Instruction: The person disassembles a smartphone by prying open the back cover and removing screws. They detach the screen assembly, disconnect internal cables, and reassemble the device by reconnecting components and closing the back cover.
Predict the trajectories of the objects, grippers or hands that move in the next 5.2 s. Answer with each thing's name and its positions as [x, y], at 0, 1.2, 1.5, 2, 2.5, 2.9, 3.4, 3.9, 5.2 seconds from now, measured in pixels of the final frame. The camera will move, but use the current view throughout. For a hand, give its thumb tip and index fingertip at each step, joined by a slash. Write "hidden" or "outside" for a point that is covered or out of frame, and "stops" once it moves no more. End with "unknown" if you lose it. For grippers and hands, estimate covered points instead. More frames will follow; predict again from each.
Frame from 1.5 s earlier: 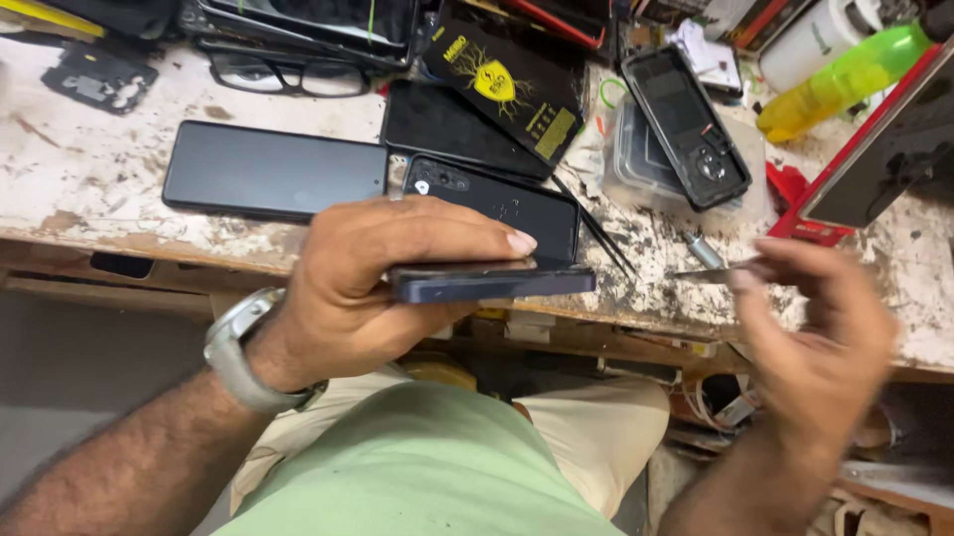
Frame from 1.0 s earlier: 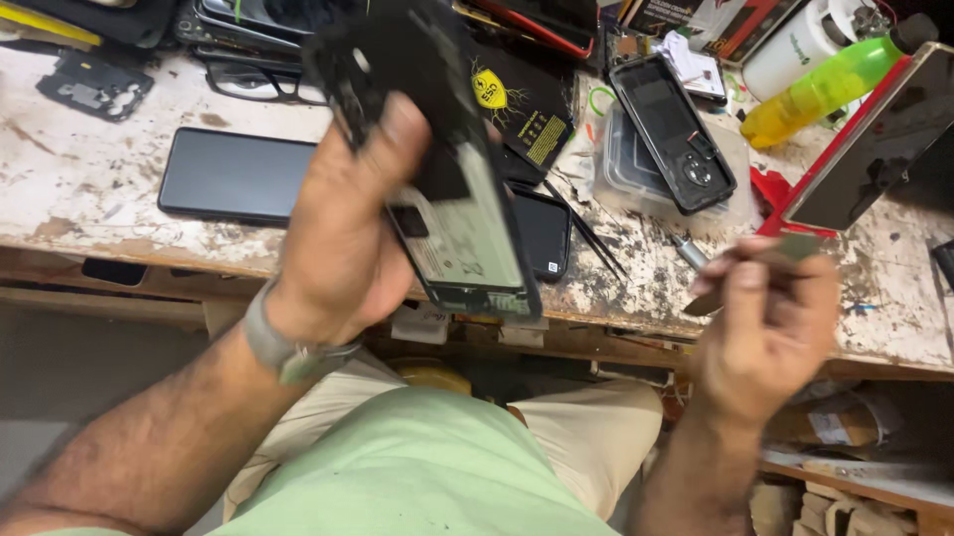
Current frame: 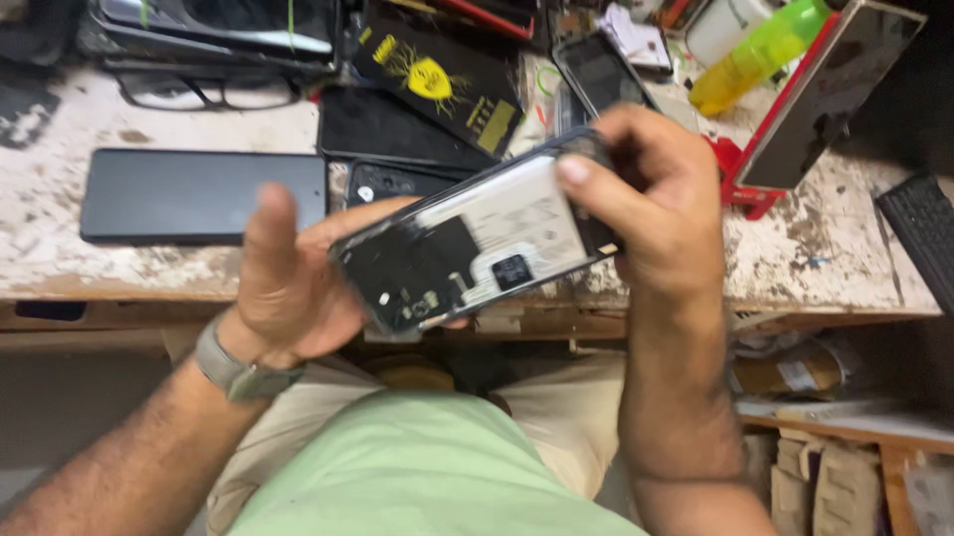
blue smartphone without back cover: [477, 234] [427, 193] [399, 176] [388, 173] [376, 146] [398, 185] [401, 172] [417, 194] [418, 209]
flat metal pry tool: hidden [554, 214] [542, 221] [486, 248] [507, 244] [540, 217] [560, 220] [604, 224] [570, 226]
left hand: [267, 207]/[464, 221] [448, 186]/[444, 133] [406, 173]/[428, 130] [390, 168]/[407, 111] [365, 141]/[382, 86] [404, 167]/[413, 101] [426, 189]/[415, 98] [431, 231]/[412, 167] [423, 246]/[414, 182]
right hand: [574, 167]/[581, 161] [558, 218]/[566, 209] [545, 229]/[556, 212] [489, 251]/[501, 241] [516, 252]/[526, 243] [544, 226]/[554, 219] [565, 228]/[576, 218] [603, 221]/[621, 217] [528, 209]/[546, 203]

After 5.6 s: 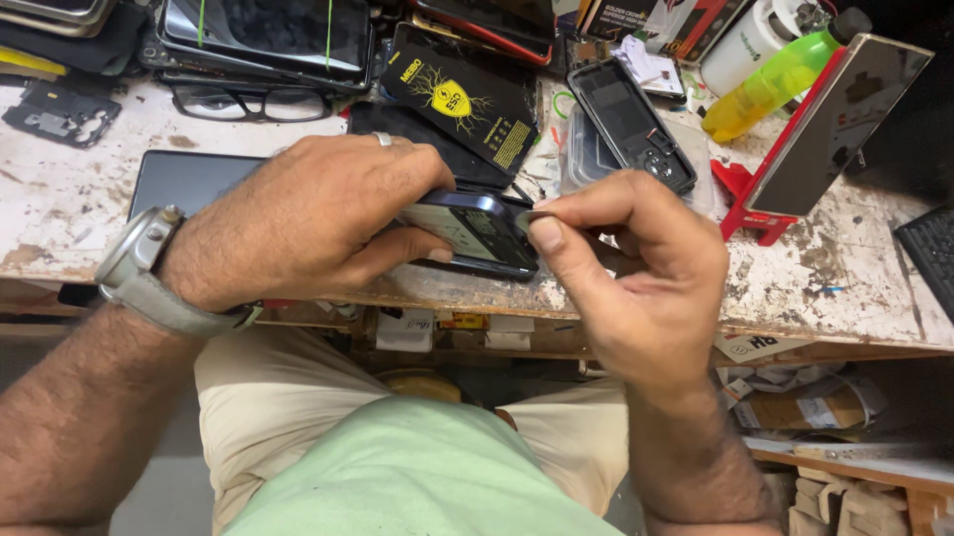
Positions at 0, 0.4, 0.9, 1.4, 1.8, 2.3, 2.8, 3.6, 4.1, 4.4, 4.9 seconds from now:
blue smartphone without back cover: [440, 223] [436, 221] [443, 228] [442, 239] [432, 225] [405, 191] [393, 182] [385, 166] [395, 149] [480, 164] [504, 107]
flat metal pry tool: [574, 232] [568, 229] [544, 244] [535, 241] [528, 207] [541, 191] [535, 181] [547, 192] [545, 241] [584, 254] [577, 260]
small SIM tray with card: hidden hidden hidden hidden hidden hidden hidden [516, 188] [510, 236] stops
left hand: [436, 254]/[433, 195] [431, 253]/[430, 194] [438, 261]/[426, 204] [435, 274]/[423, 218] [437, 266]/[434, 203] [420, 225]/[439, 164] [398, 215]/[426, 160] [396, 198]/[420, 140] [433, 188]/[428, 120] [437, 164]/[465, 154] [409, 165]/[420, 122]
right hand: [540, 221]/[553, 219] [538, 224]/[552, 220] [546, 248]/[566, 247] [547, 239]/[554, 231] [546, 203]/[537, 194] [512, 207]/[532, 181] [504, 199]/[521, 183] [533, 195]/[541, 181] [520, 241]/[522, 226] [579, 194]/[528, 178] [521, 222]/[554, 167]

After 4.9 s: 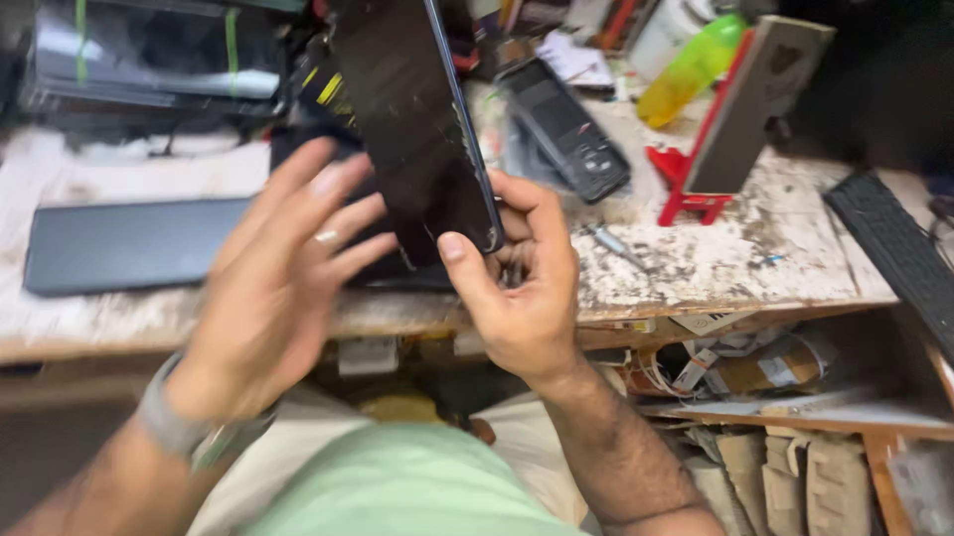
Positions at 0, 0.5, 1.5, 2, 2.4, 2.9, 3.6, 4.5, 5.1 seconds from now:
blue smartphone without back cover: [417, 119] [310, 163] [302, 170] [307, 169] [310, 169] [295, 159] [325, 139] [377, 129] [402, 133]
flat metal pry tool: [510, 268] [523, 232] [509, 242] stops
left hand: [320, 189]/[332, 141] [281, 154]/[363, 128] [239, 108]/[342, 155] [258, 111]/[362, 107] [268, 114]/[364, 113] [330, 151]/[343, 118] [385, 172]/[338, 110] [447, 227]/[374, 121] [447, 230]/[366, 121]
right hand: [451, 234]/[478, 175] [517, 231]/[522, 205] [433, 244]/[440, 222] [437, 239]/[456, 227] [438, 232]/[468, 220] [451, 221]/[469, 190] [460, 228]/[475, 193] [447, 150]/[466, 81] [478, 128]/[509, 36]

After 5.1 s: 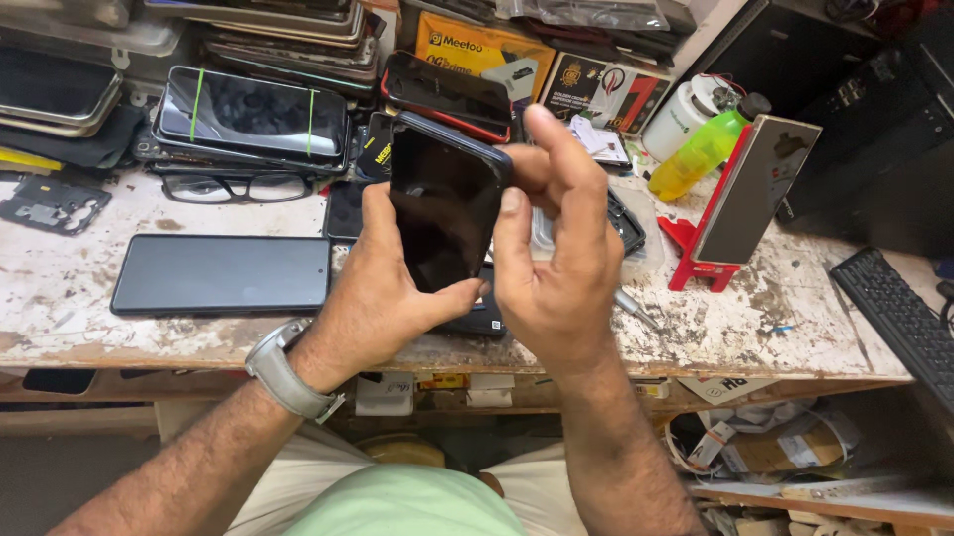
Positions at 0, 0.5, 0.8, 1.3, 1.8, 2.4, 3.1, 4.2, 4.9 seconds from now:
blue smartphone without back cover: [446, 201] [457, 208] [464, 211] [467, 229] [472, 237] [474, 241] [466, 244] [473, 132] [390, 207]
left hand: [478, 285]/[417, 189] [473, 284]/[414, 186] [475, 281]/[419, 189] [462, 284]/[424, 195] [459, 281]/[429, 189] [442, 272]/[451, 196] [428, 262]/[459, 197] [466, 170]/[396, 22] [316, 162]/[443, 160]
right hand: [514, 202]/[545, 136] [538, 202]/[545, 154] [551, 210]/[565, 204] [552, 240]/[555, 213] [554, 255]/[553, 210] [562, 245]/[529, 212] [557, 248]/[541, 209] [575, 239]/[570, 222] [570, 305]/[566, 298]

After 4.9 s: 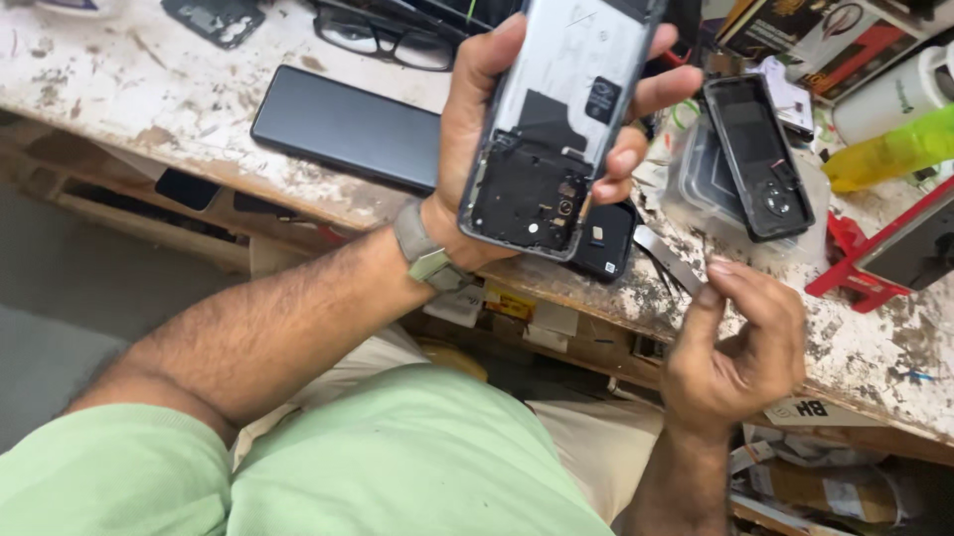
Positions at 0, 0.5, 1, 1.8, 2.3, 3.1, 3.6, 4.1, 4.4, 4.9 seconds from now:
blue smartphone without back cover: [563, 104] [545, 119] [578, 113] [592, 121] [597, 122] [593, 117] [595, 122] [590, 116] stops
silver precision screwdriver: hidden [757, 296] [839, 283] [585, 252] [603, 262] [641, 255] [626, 249] [638, 248] stops
left hand: [506, 26]/[644, 62] [496, 30]/[618, 61] [560, 30]/[629, 47] [580, 43]/[651, 46] [608, 44]/[656, 48] [604, 31]/[650, 45] [599, 40]/[648, 51] [595, 32]/[640, 42] [595, 32]/[644, 42] [589, 30]/[653, 34]
right hand: [710, 276]/[715, 266] [739, 295]/[761, 276] [816, 290]/[864, 291] [592, 268]/[610, 249] [595, 260]/[613, 241] [607, 263]/[657, 235] [629, 237]/[654, 204] [627, 262]/[670, 242] [613, 263]/[676, 223] [613, 244]/[644, 209]

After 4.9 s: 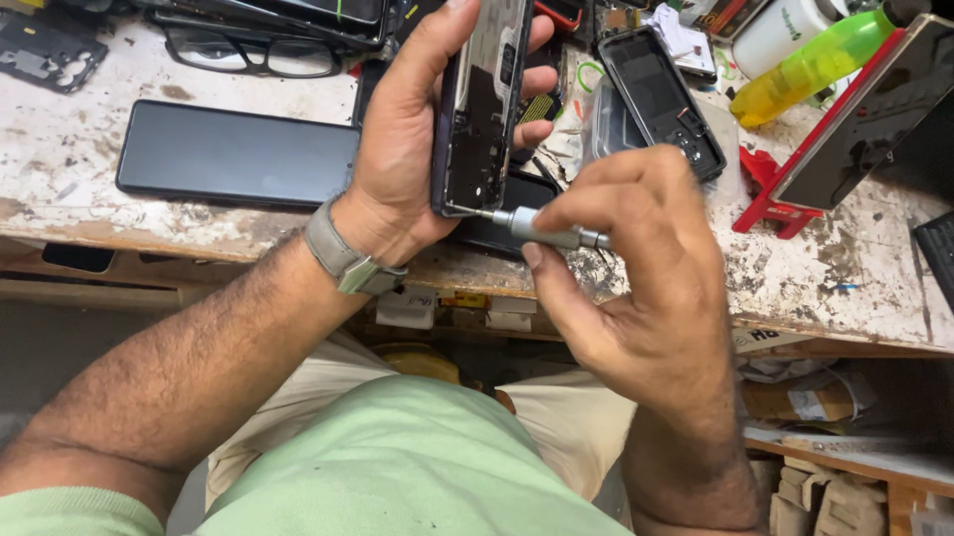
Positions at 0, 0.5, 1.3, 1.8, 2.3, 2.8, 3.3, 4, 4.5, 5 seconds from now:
blue smartphone without back cover: [480, 92] [480, 95] [481, 91] [478, 92] [489, 93] [495, 102] [488, 117] [490, 110] [488, 122] [490, 121]
silver precision screwdriver: [538, 225] [536, 221] [531, 236] [638, 202] [691, 263] [681, 246] stops
left hand: [450, 5]/outside [448, 3]/[524, 1] [434, 2]/[525, 2] outside outside/[538, 8] [459, 9]/[534, 1] [479, 44]/[542, 13] [458, 28]/[529, 16] [499, 46]/[544, 22] [504, 54]/[528, 15]
right hand: [519, 227]/[539, 187] [536, 260]/[538, 240] [525, 253]/[541, 222] [650, 190]/[682, 181] [680, 259]/[702, 261] [523, 245]/[568, 231] [487, 237]/[542, 189] [478, 250]/[536, 250] [485, 247]/[505, 243] [482, 240]/[511, 252]

